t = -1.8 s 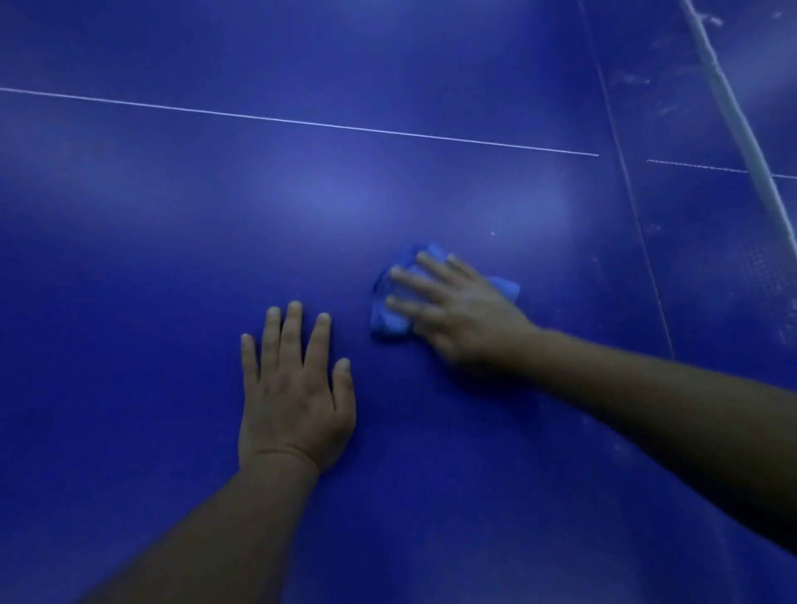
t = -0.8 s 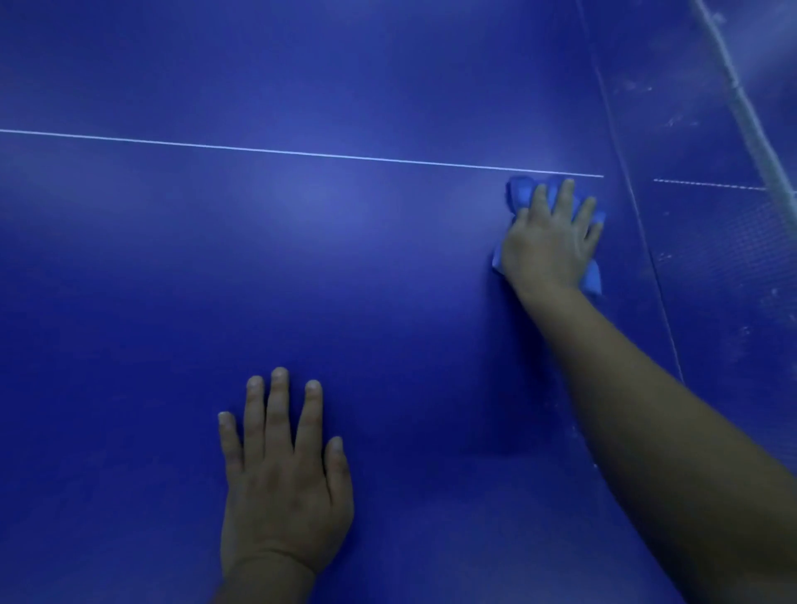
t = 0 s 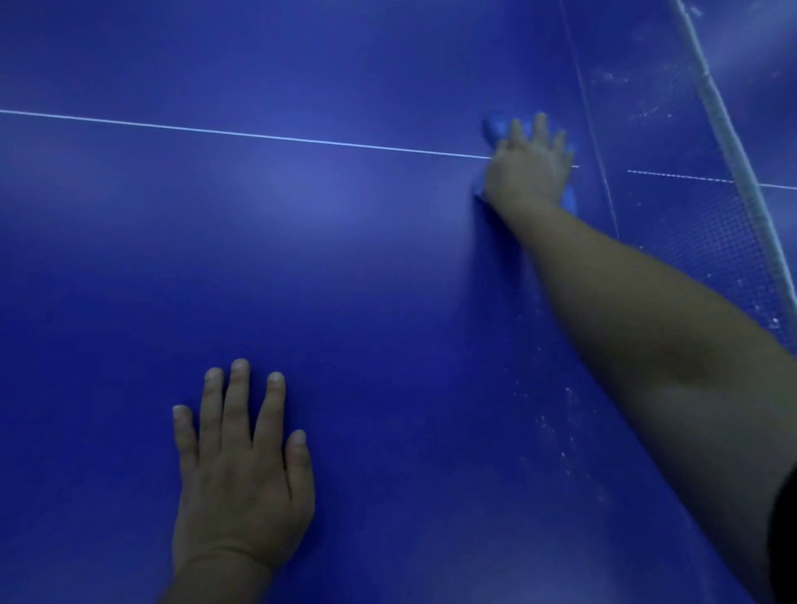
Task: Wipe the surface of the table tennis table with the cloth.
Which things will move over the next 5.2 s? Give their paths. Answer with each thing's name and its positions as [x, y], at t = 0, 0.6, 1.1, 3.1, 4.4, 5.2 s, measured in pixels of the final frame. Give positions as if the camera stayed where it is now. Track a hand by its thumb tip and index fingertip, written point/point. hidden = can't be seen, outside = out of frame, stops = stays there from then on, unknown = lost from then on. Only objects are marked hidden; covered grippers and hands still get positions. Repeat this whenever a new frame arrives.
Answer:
blue cloth: [526, 168] [597, 295] [615, 345] [535, 363] outside [525, 257]
left hand: [296, 432]/[267, 382] [294, 431]/[265, 381] [294, 432]/[265, 377] [294, 431]/[265, 371] [348, 523]/[345, 460] [427, 481]/[416, 416]
right hand: [504, 154]/[519, 127] [583, 272]/[593, 239] [606, 324]/[605, 290] [515, 379]/[486, 347] outside [502, 254]/[503, 217]

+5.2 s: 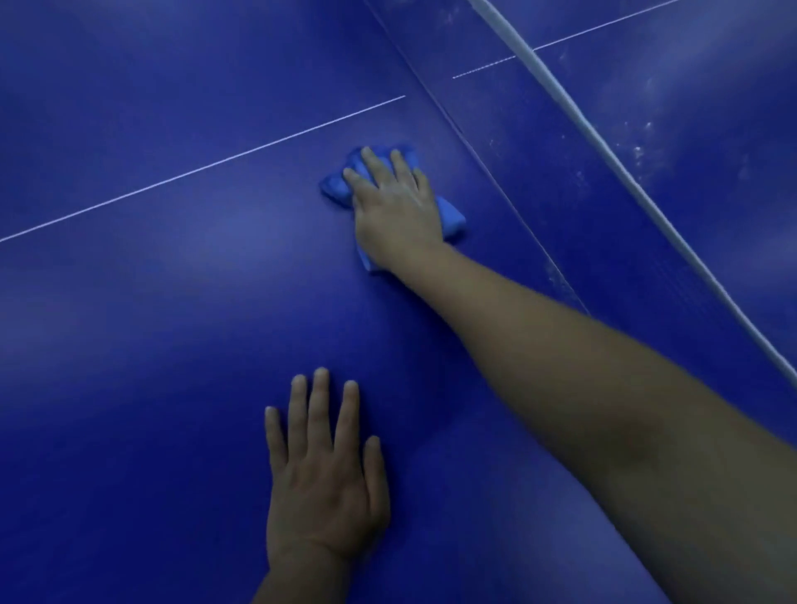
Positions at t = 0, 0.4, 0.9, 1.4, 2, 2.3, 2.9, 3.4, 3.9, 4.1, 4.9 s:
blue cloth: [390, 202] [376, 129] [452, 200] [598, 366] [691, 513] outside outside outside outside outside outside
left hand: [369, 440]/[345, 389] [370, 428]/[341, 385] [374, 432]/[346, 388] [380, 440]/[348, 386] [401, 472]/[372, 407] outside/[546, 603] outside outside outside outside outside
right hand: [365, 209]/[353, 176] [345, 119]/[345, 102] [424, 207]/[427, 159] [574, 374]/[576, 325] [668, 508]/[672, 460] [718, 603]/[726, 556] outside outside outside outside outside

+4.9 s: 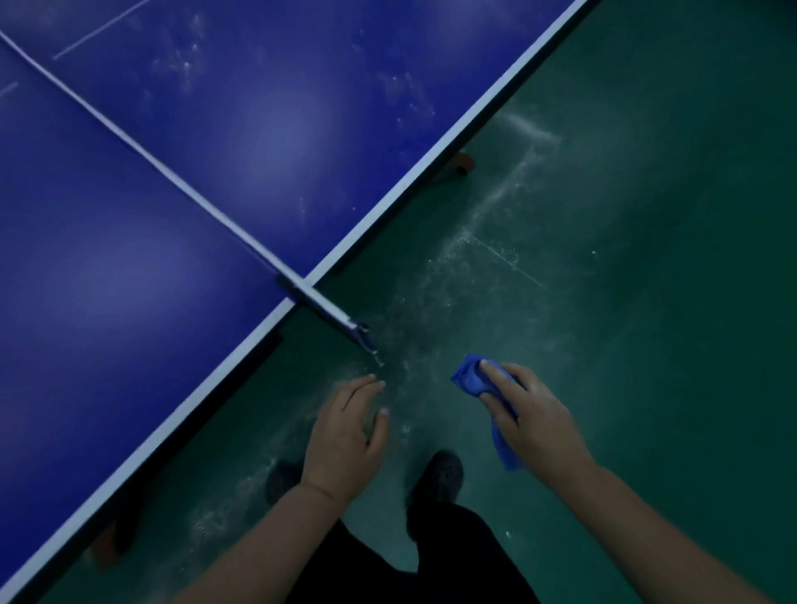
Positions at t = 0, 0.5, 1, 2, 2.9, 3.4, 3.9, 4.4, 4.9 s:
blue cloth: [486, 392] [507, 235] [356, 118] [269, 126] [226, 153] [237, 183] [276, 233] [315, 245] [318, 245]
left hand: [381, 411]/[382, 390] [442, 277]/[433, 266] [353, 226]/[337, 230] [357, 275]/[331, 295] [353, 284]/[326, 306] stops
right hand: [485, 400]/[483, 369] [501, 232]/[495, 206] [356, 115]/[347, 96] [255, 127]/[235, 113] [210, 168]/[187, 159] [227, 205]/[203, 207] [274, 260]/[254, 274] [329, 265]/[305, 280] [330, 266]/[305, 280]

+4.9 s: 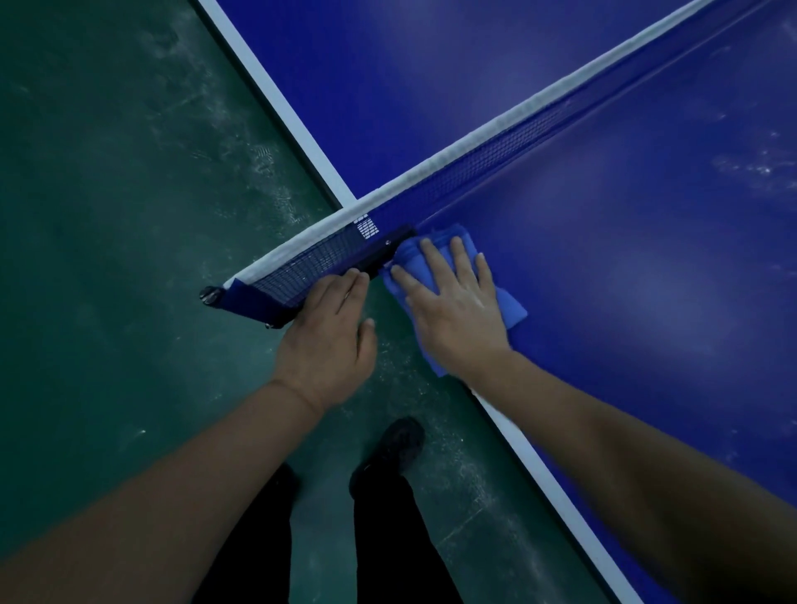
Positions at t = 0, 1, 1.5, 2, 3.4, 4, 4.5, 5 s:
blue cloth: [448, 291] [646, 371] [696, 374] [646, 462] [572, 429] [659, 502] [730, 458] [695, 303]
left hand: [362, 324]/[352, 284] [496, 326]/[507, 280] [490, 325]/[510, 278] [490, 328]/[508, 280] [500, 330]/[516, 279] [498, 328]/[513, 280] [494, 329]/[511, 281] [500, 326]/[509, 284]
right hand: [415, 301]/[405, 265] [610, 355]/[615, 319] [659, 354]/[669, 323] [604, 447]/[613, 414] [530, 416]/[563, 385] [636, 463]/[673, 449] [713, 417]/[750, 410] [664, 284]/[671, 258]

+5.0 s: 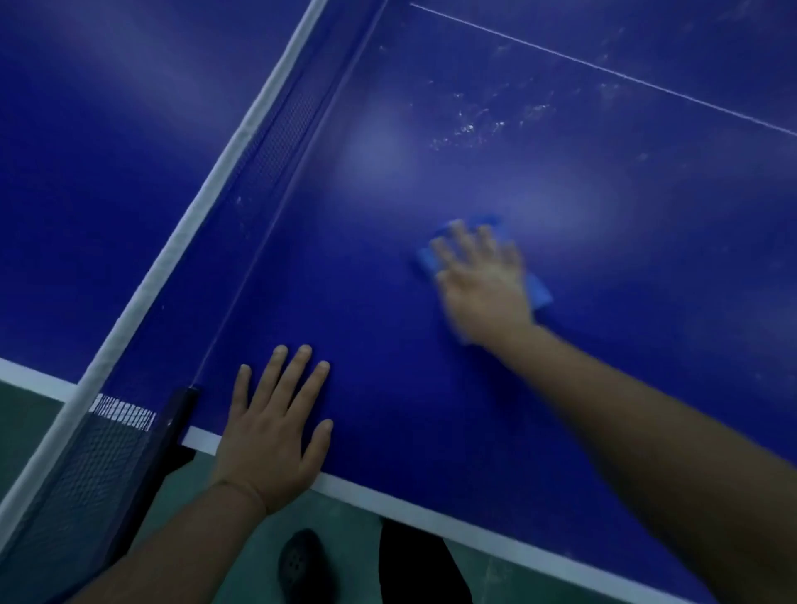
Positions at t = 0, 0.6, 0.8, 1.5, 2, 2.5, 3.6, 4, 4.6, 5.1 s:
blue cloth: [479, 274] [581, 206] [481, 234] [309, 239] [362, 184] [450, 164] [401, 108] [450, 111] [404, 73] [391, 40]
left hand: [325, 420]/[318, 368] [343, 386]/[324, 341] [338, 383]/[316, 338] [332, 383]/[317, 337] [335, 385]/[322, 343] [352, 217]/[337, 180] [367, 198]/[358, 165] [367, 201]/[359, 167] [363, 205]/[358, 173] [363, 210]/[356, 175]
right hand: [446, 276]/[442, 246] [551, 193]/[562, 167] [445, 227]/[448, 196] [284, 265]/[262, 243] [331, 194]/[319, 174] [426, 172]/[416, 151] [373, 113]/[367, 90] [421, 118]/[415, 98] [375, 81]/[369, 65] [361, 30]/[364, 31]

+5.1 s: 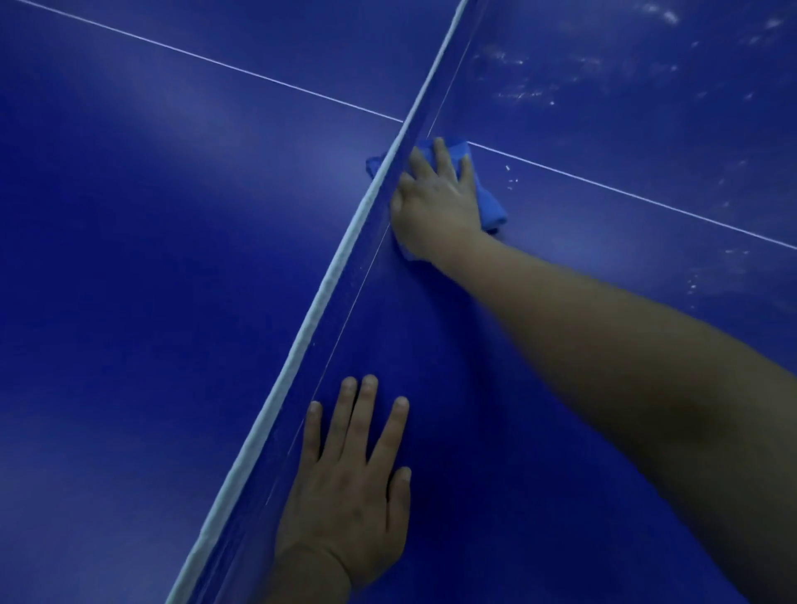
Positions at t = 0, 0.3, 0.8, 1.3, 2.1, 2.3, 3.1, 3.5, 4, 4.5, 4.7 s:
blue cloth: [436, 193] [478, 189] [664, 248] [723, 271] [654, 303] outside [658, 477] [617, 315] outside [700, 353] [583, 587]
right hand: [398, 188]/[401, 177] [444, 175]/[455, 140] [643, 218]/[667, 197] [699, 235]/[722, 215] [616, 304]/[605, 267] outside [644, 532]/[600, 487] [580, 334]/[557, 295] [751, 325]/[746, 288] [647, 350]/[634, 306] outside

